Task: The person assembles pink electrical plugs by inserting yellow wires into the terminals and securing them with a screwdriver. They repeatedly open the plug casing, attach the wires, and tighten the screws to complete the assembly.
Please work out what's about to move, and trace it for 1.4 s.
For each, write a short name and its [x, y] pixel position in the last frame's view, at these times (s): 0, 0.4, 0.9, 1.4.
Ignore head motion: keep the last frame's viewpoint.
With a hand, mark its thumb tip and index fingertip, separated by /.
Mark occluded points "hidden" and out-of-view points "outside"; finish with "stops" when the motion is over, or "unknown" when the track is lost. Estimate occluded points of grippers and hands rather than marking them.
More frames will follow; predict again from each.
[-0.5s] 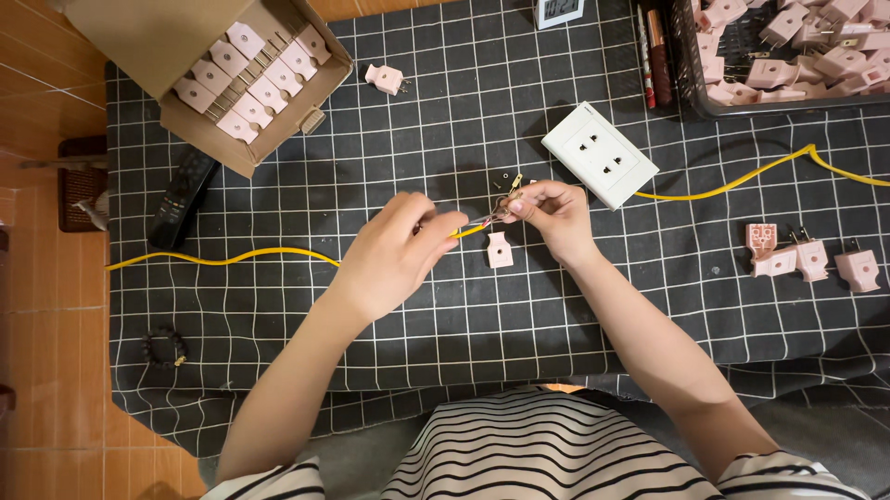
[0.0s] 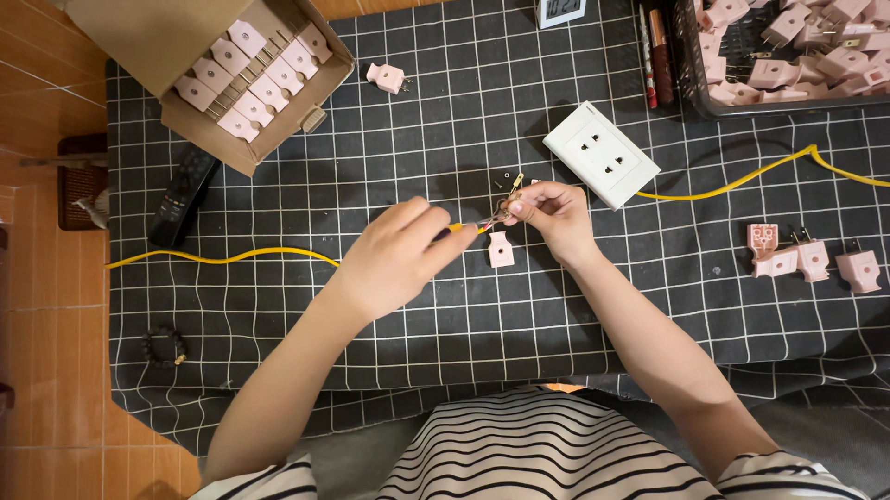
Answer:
yellow-handled screwdriver: [458, 228] [456, 227] [426, 195] [401, 189]
left hand: [457, 238]/[468, 229] [453, 232]/[480, 223] [416, 192]/[424, 172] [462, 227]/[464, 217]
right hand: [509, 203]/[508, 198] [509, 202]/[509, 196] [506, 191]/[508, 185] [516, 209]/[528, 192]

